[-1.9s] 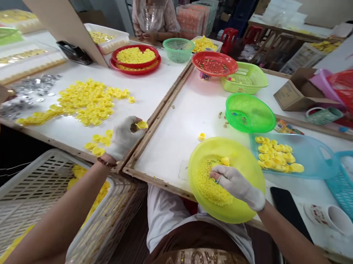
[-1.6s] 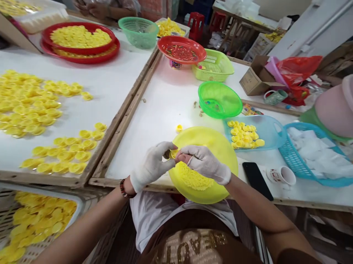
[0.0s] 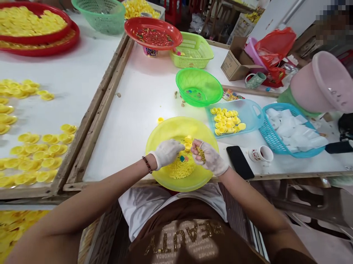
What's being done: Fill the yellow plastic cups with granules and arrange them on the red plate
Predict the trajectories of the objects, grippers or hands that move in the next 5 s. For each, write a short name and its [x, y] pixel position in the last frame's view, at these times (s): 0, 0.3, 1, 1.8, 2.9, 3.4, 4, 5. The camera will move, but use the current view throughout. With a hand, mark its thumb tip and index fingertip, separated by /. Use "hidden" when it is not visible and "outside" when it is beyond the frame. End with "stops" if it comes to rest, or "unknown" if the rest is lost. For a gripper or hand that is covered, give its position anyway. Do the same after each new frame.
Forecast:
small yellow cup: hidden [181, 147] [187, 154] [81, 133] [15, 121] [33, 125] [52, 128] [52, 128]
small yellow cup: hidden hidden hidden hidden hidden hidden [184, 144] [190, 150]
left hand: [177, 152]/[183, 153] [177, 154]/[182, 152] [190, 151]/[188, 149] [74, 131]/[77, 133] [35, 121]/[28, 126] [100, 115]/[99, 114] [185, 148]/[185, 142] [192, 154]/[190, 147]
right hand: [193, 140]/[195, 148] [198, 128]/[199, 137] [199, 128]/[199, 134] [178, 173]/[175, 173] [176, 165]/[175, 158] [171, 170]/[175, 173] [203, 123]/[203, 133] [200, 124]/[200, 132]

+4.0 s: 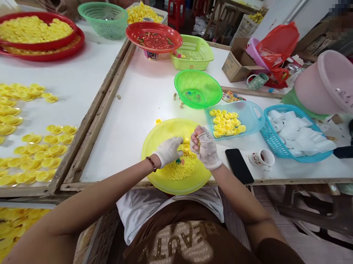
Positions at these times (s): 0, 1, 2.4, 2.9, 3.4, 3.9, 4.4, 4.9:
small yellow cup: [181, 147] [185, 153] [61, 113] [70, 120] stops
small yellow cup: hidden hidden hidden hidden [171, 138] [184, 156] [142, 146] [156, 152]
left hand: [181, 151]/[183, 144] [187, 157]/[185, 150] [68, 117]/[61, 116] [150, 122]/[150, 113] [172, 142]/[169, 133] [185, 160]/[183, 150] [154, 152]/[153, 143] [163, 158]/[163, 149]
right hand: [198, 126]/[199, 136] [193, 127]/[194, 136] [167, 171]/[172, 175] [189, 138]/[187, 141] [198, 125]/[196, 133] [196, 126]/[194, 135] [176, 154]/[179, 160] [177, 162]/[169, 155]

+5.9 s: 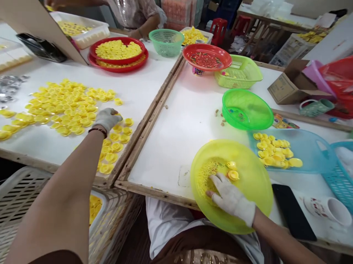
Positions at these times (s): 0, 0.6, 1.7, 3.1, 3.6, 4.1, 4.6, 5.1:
small yellow cup: [142, 124] [122, 120] stops
small yellow cup: hidden hidden [242, 186] [205, 161] [104, 119] [124, 129] stops
small yellow cup: hidden hidden hidden hidden hidden hidden [237, 165] [250, 184]
right hand: [211, 189]/[210, 178] [251, 177]/[249, 185] [278, 163]/[264, 172] [233, 170]/[229, 176] [208, 189]/[208, 188] [233, 179]/[232, 186] [285, 159]/[275, 169] [289, 158]/[274, 167]

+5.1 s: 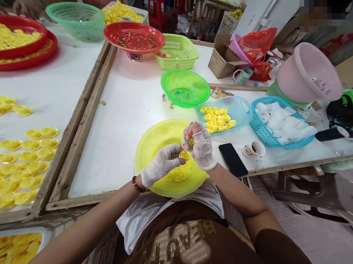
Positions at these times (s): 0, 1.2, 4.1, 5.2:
yellow plastic bowl: [173, 158] [173, 158] [95, 141] [155, 154]
small yellow cup: [185, 155] [168, 155] hidden hidden
handful of yellow cups: hidden hidden [220, 115] [163, 151]
left hand: [187, 161]/[186, 153] [168, 160]/[167, 154] [101, 177]/[85, 165] [136, 178]/[132, 170]
right hand: [194, 123]/[191, 135] [167, 157]/[172, 157] [209, 125]/[209, 119] [173, 127]/[167, 118]

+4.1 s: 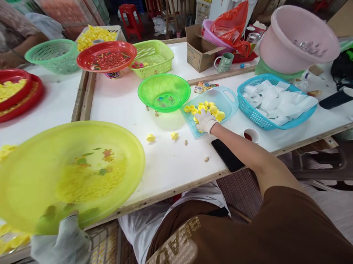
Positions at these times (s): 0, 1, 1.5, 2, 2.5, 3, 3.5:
yellow plastic bowl: [69, 176] [141, 170] [143, 169] [145, 168] [148, 168] [150, 173] [150, 173]
small yellow cup: [151, 139] [151, 139] [151, 139] [162, 133] [136, 146] hidden hidden
small yellow cup: [174, 136] [174, 136] [174, 136] [157, 142] [138, 148] hidden hidden
handful of yellow cups: [202, 113] [156, 160] stops
left hand: [87, 206]/[73, 197] [125, 198]/[124, 188] unknown
right hand: [196, 124]/[196, 117] [150, 139]/[144, 131] [154, 148]/[151, 130] [160, 135]/[160, 129] [136, 151]/[135, 141] [161, 182]/[162, 171] [149, 185]/[156, 182]

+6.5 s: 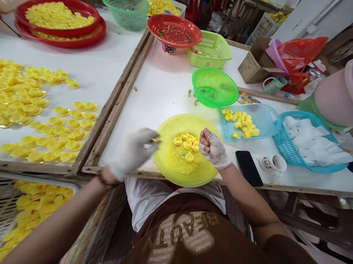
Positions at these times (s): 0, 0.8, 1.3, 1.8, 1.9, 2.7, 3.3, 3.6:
small yellow cup: hidden [197, 154] [191, 153] [114, 118] [80, 108] hidden hidden hidden
batch of yellow cups: [55, 137] [55, 137] [55, 137] [55, 137] [55, 137] [48, 136] [45, 139] [28, 136]
left hand: [156, 142]/[156, 137] [196, 158]/[194, 154] [192, 157]/[188, 153] [118, 120]/[112, 117] [88, 110]/[78, 108] [66, 138]/[48, 124] [65, 141]/[54, 132] [45, 134]/[31, 124]
right hand: [206, 129]/[203, 136] [210, 128]/[207, 138] [201, 142]/[196, 147] [192, 160]/[189, 161] [193, 164]/[190, 165] [85, 126]/[73, 110] unknown

